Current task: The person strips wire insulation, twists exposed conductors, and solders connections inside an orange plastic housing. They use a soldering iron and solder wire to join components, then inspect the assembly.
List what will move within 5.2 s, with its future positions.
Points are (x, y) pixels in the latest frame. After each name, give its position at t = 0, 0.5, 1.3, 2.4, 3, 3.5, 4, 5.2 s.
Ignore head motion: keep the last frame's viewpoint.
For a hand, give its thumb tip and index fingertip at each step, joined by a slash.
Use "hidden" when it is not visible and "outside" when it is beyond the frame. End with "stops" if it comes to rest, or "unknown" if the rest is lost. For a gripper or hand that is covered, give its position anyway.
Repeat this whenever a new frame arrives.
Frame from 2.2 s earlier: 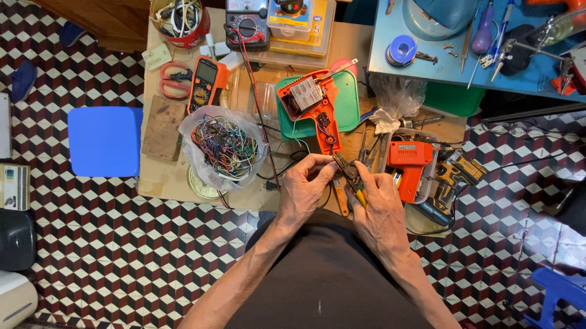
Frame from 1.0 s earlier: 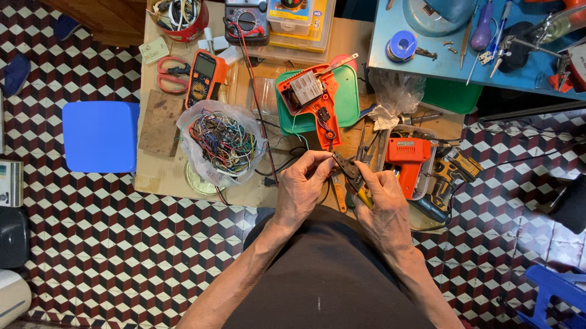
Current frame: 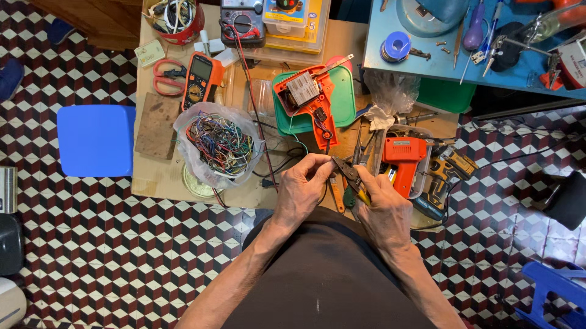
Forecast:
yellow-handled pliers: (353, 180) (369, 175) hidden (363, 129) stops
thin green wire: (305, 148) (295, 155) (286, 133) hidden hidden hidden (304, 126) (305, 126)
left hand: (331, 164)/(333, 162) (327, 170)/(330, 170) (287, 119)/(290, 116) (311, 112)/(316, 105) (314, 122)/(320, 111) (313, 119)/(316, 111) (310, 131)/(310, 121) (313, 126)/(312, 121)
right hand: (351, 190)/(358, 165) (359, 185)/(353, 196) (326, 143)/(336, 132) (321, 138)/(326, 132) (323, 134)/(326, 130) (319, 125)/(325, 118) (320, 126)/(323, 122) (327, 133)/(323, 140)

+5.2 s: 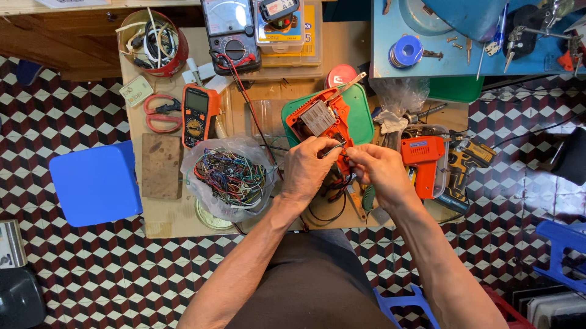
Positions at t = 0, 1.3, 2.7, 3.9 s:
left hand: (339, 149)/(336, 142) (333, 144)/(332, 138) (323, 150)/(320, 144) (321, 146)/(324, 152)
right hand: (350, 149)/(346, 155) (346, 149)/(344, 143) (334, 150)/(339, 144) (334, 152)/(332, 141)

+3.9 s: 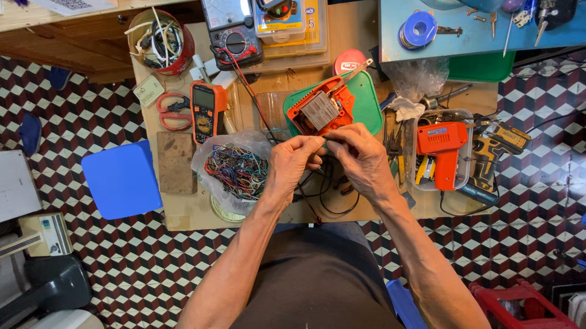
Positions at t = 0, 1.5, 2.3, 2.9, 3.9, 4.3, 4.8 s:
green utility knife: (393, 171) (393, 171) (392, 194) (379, 180) (372, 178) stops
left hand: (318, 139)/(323, 145) (336, 153)/(327, 134) (342, 140)/(337, 133) (339, 139)/(336, 127) (342, 141)/(340, 136) stops
right hand: (332, 145)/(329, 134) (448, 169)/(449, 158) (389, 196)/(385, 185) (370, 152)/(358, 129) (364, 143)/(345, 132) (365, 143)/(350, 131) (355, 154)/(349, 130)

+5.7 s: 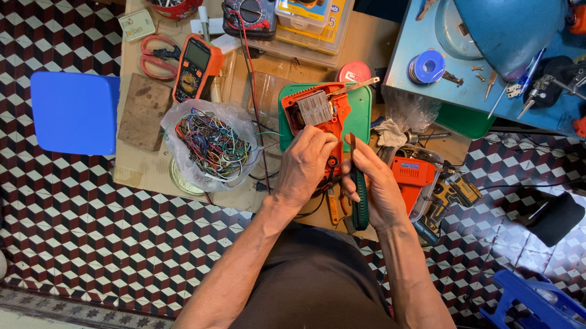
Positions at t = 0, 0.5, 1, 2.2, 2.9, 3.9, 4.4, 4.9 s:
green utility knife: (358, 185) (350, 191) (360, 184) (345, 206) stops
left hand: (334, 144)/(332, 140) (333, 145)/(330, 141) (335, 144)/(331, 141) (335, 147)/(329, 142) (335, 148)/(331, 141) (314, 151)/(313, 141) (311, 148)/(312, 135) (312, 146)/(313, 136)
right hand: (357, 154)/(346, 135) (347, 160)/(340, 139) (362, 153)/(350, 137) (349, 150)/(353, 143) (357, 141)/(350, 140) (328, 148)/(328, 139) (324, 148)/(327, 141) (322, 147)/(322, 138)

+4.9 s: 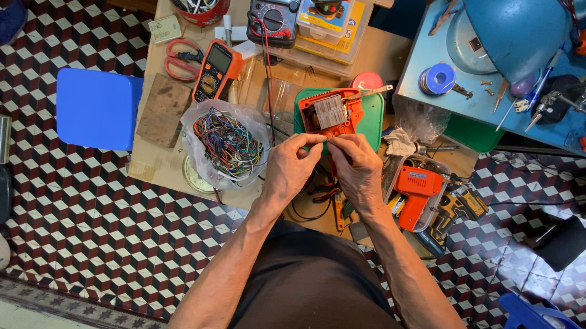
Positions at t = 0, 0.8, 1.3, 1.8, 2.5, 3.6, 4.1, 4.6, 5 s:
thin green wire: (325, 141) (317, 160) (317, 160) (316, 160) (316, 162) hidden hidden hidden hidden

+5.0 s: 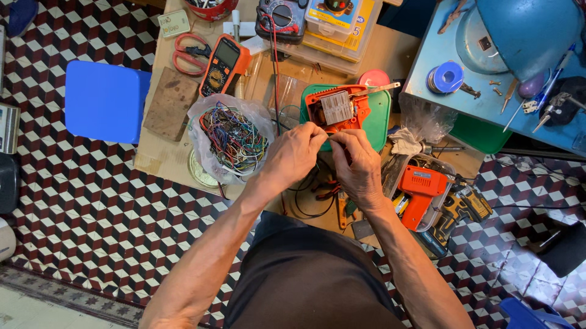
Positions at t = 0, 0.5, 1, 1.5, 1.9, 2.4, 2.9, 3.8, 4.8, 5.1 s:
left hand: (323, 134)/(318, 135) (325, 147)/(322, 137) (325, 145)/(320, 141) (327, 139)/(324, 137) (328, 140)/(324, 139) (325, 140)/(320, 138) (330, 139)/(323, 133) (328, 138)/(322, 137) (325, 140)/(320, 140) (324, 143)/(319, 145)

